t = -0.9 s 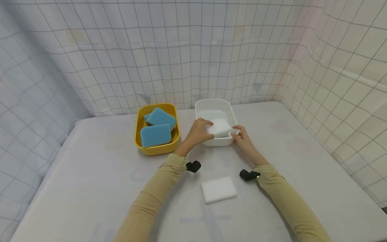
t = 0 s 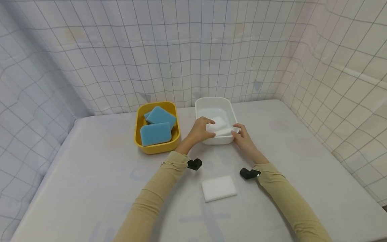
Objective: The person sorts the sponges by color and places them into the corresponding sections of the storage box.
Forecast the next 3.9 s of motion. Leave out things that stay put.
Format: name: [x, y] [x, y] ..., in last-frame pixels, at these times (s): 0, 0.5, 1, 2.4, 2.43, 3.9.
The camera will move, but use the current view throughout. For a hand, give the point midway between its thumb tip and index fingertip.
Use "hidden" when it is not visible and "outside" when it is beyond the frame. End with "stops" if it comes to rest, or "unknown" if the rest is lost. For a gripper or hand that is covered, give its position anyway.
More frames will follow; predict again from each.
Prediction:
left hand: [209, 129] [208, 128] [209, 131] [208, 168] [209, 170] [207, 192]

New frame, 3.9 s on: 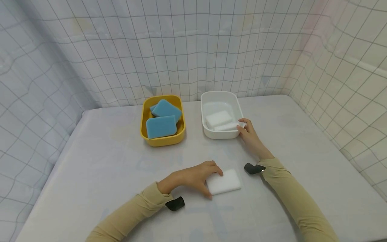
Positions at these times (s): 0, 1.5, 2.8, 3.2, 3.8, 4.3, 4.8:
white rectangular sponge: [223, 182] [221, 165] [225, 135] [223, 126] [219, 119] [219, 116] [217, 115]
left hand: [211, 186] [209, 167] [213, 138] [212, 131] [209, 123] [209, 120] [209, 117]

